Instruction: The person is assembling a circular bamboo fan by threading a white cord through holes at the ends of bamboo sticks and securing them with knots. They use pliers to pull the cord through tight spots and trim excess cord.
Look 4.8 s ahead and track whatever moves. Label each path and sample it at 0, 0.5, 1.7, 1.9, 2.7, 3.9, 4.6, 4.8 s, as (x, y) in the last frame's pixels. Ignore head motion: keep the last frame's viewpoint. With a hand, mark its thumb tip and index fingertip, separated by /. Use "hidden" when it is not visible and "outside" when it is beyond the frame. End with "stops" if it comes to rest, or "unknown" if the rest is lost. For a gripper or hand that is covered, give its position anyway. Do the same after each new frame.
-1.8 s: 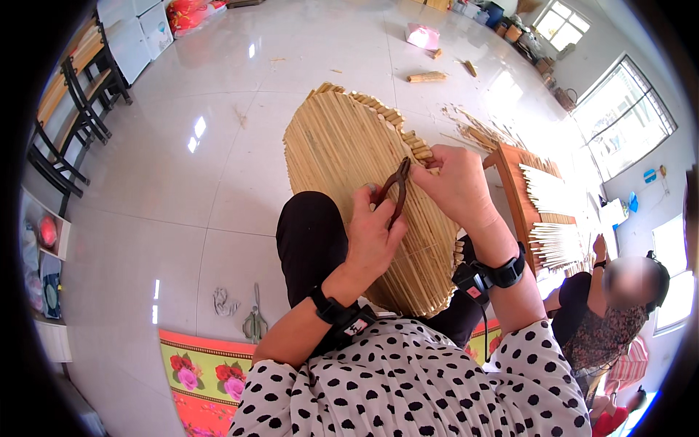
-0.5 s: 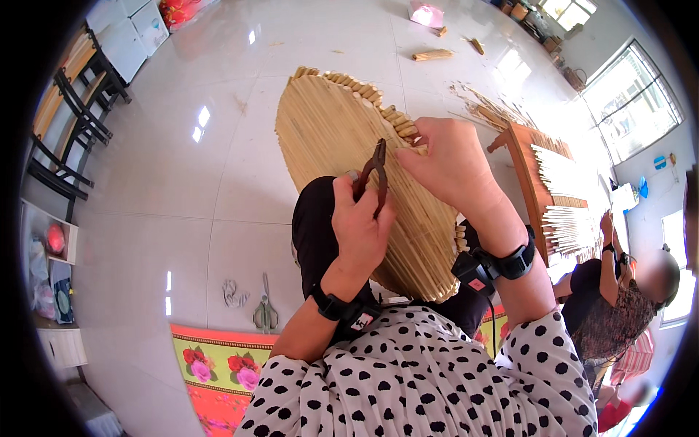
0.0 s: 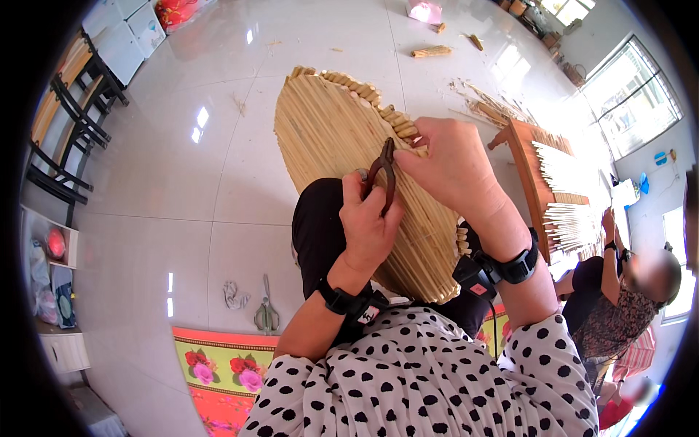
round bamboo stick panel: (367, 173) (368, 174) (375, 172) (373, 176) (374, 164) (351, 172) (375, 175) (382, 175)
dark brown pliers: (382, 169) (367, 177) (318, 177) (348, 170) (383, 165) (293, 322) hidden hidden
needle with white thread: hidden hidden (291, 160) (329, 149) (397, 132) hidden (395, 135) (395, 130)
left hand: (392, 194)/(389, 187) (378, 203)/(371, 205) (344, 197)/(336, 207) (367, 197)/(360, 201) (389, 203)/(377, 211) (291, 316)/(285, 307) (383, 136)/(392, 129) (384, 127)/(392, 124)
right hand: (405, 153)/(420, 143) (402, 151)/(408, 142) (418, 137)/(427, 130) (410, 141)/(416, 121) (406, 138)/(403, 128) (416, 128)/(414, 120) (414, 138)/(413, 132) (413, 142)/(415, 123)

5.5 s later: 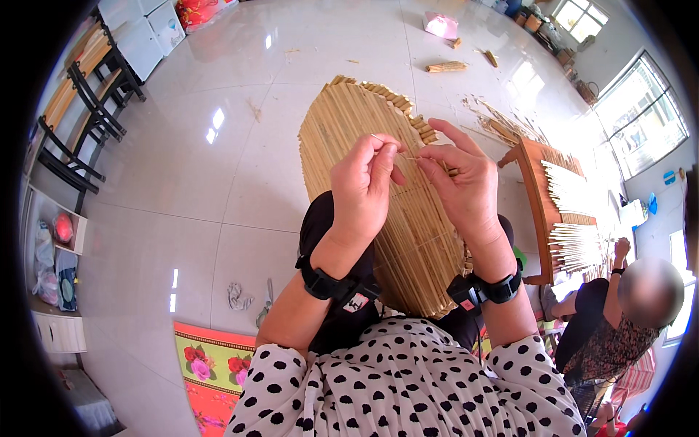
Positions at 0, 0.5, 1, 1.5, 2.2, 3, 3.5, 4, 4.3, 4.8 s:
round bamboo stick panel: (391, 191) (387, 192) (383, 188) (378, 197) (373, 208) (357, 210) (359, 209) (385, 203) (380, 198) (371, 199)
needle with white thread: (391, 146) (393, 163) (386, 166) (357, 151) (326, 176) (321, 199) (318, 214) (373, 171) (377, 166) (367, 177)
left hand: (395, 145)/(397, 151) (397, 167)/(398, 153) (376, 170)/(379, 167) (375, 164)/(385, 163) (340, 186)/(349, 183) (250, 241)/(258, 259) (314, 217)/(317, 226) (380, 181)/(391, 182) (388, 183)/(401, 184) (381, 199)/(391, 200)
right hand: (424, 160)/(424, 151) (423, 164)/(425, 151) (420, 167)/(435, 133) (412, 179)/(420, 165) (397, 240)/(399, 175) (334, 323)/(333, 224) (398, 283)/(381, 206) (427, 211)/(434, 194) (415, 201)/(434, 189) (419, 214)/(434, 197)

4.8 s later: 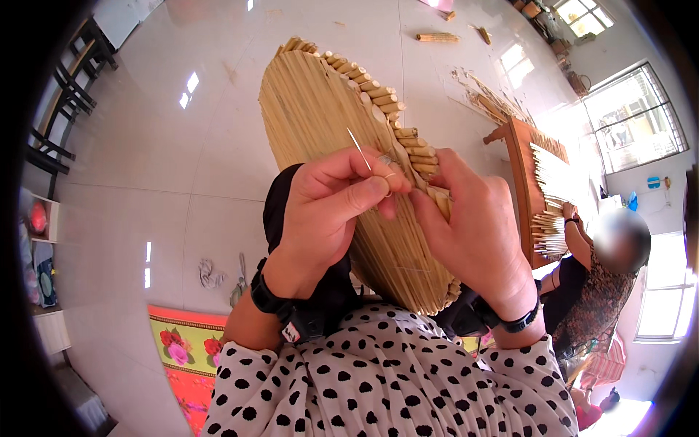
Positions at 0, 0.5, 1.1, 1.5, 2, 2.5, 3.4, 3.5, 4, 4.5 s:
round bamboo stick panel: (360, 175) (362, 169) (364, 170) (361, 167) (361, 166) (359, 166) (356, 171) (354, 172) (327, 200) (322, 194)
needle with white thread: (360, 151) (383, 175) (376, 179) (389, 170) (391, 168) (390, 165) (374, 178) (360, 189) hidden hidden
left hand: (378, 180)/(390, 181) (377, 180)/(386, 177) (357, 183)/(357, 169) (365, 185)/(362, 183) (356, 186)/(361, 178) (350, 184)/(357, 176) (330, 199)/(342, 188) (320, 213)/(333, 200) (241, 288)/(249, 270) (237, 290)/(240, 268)
right hand: (418, 197)/(437, 178) (418, 188)/(433, 165) (425, 180)/(441, 163) (422, 181)/(440, 169) (423, 180)/(436, 167) (422, 181)/(435, 166) (412, 197)/(425, 182) (400, 211)/(414, 191) (324, 307)/(339, 237) (332, 312)/(336, 243)

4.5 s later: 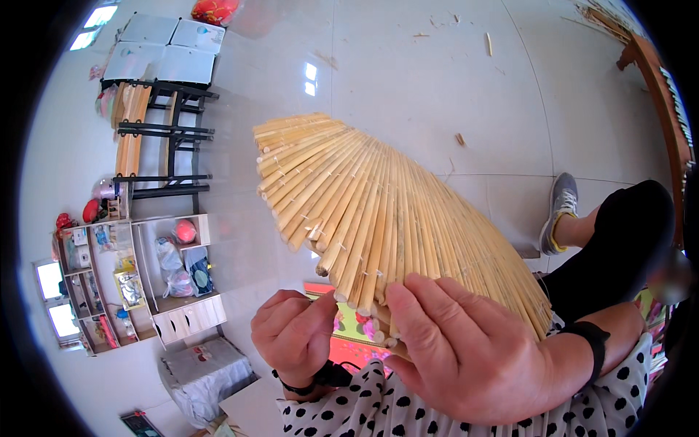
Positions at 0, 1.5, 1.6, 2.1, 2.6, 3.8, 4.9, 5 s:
round bamboo stick panel: (395, 224) (418, 186) stops
left hand: (335, 308)/(329, 296) (373, 252)/(375, 239) (374, 251)/(376, 237) (373, 251)/(375, 238) (373, 251)/(375, 240) (378, 251)/(380, 238) stops
right hand: (400, 350)/(402, 290) (506, 272)/(508, 193) stops

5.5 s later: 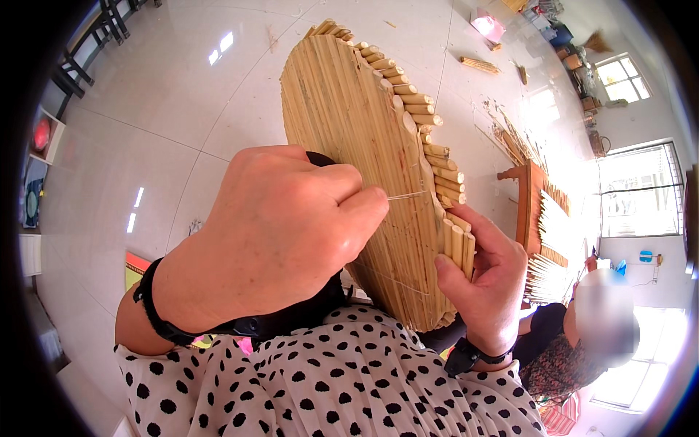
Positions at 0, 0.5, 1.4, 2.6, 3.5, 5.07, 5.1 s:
round bamboo stick panel: (379, 175) (379, 174) (378, 162) (366, 182) (360, 182) (375, 187) (375, 187)
needle with white thread: (405, 196) (407, 194) (368, 209) hidden hidden hidden hidden
left hand: (335, 216)/(358, 199) (334, 212)/(358, 198) (324, 220)/(349, 206) (259, 246)/(279, 231) (270, 244)/(289, 229) (260, 245)/(273, 231) (263, 243)/(276, 228)
right hand: (438, 258)/(450, 206) (440, 256)/(450, 204) (411, 282)/(426, 211) (374, 345)/(366, 207) (370, 350)/(357, 212) (370, 324)/(368, 226) (370, 323)/(370, 226)

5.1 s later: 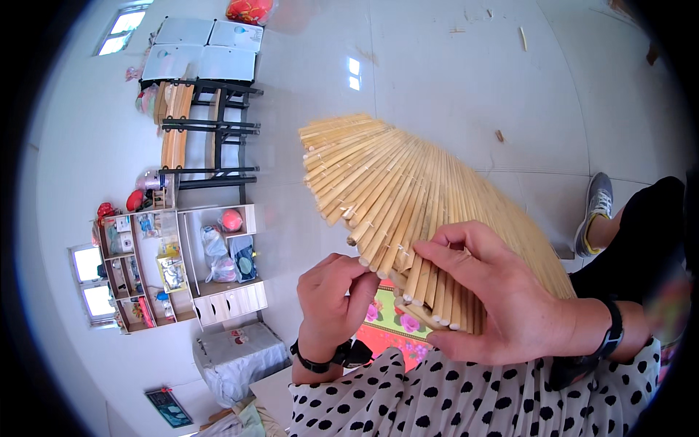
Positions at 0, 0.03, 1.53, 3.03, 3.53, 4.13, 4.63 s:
round bamboo stick panel: (431, 208) (430, 208) (404, 211) (407, 210) (406, 211) (407, 203) (410, 204)
left hand: (372, 274)/(368, 267) (373, 272)/(368, 265) (426, 222)/(425, 216) (432, 224)/(419, 224) (427, 228)/(414, 228) (423, 211)/(418, 202) (420, 223)/(412, 212)
right hand: (438, 336)/(429, 250) (438, 335)/(430, 250) (468, 244)/(458, 196) (458, 222)/(454, 194) (461, 224)/(454, 196) (460, 208)/(454, 171) (463, 211)/(455, 172)

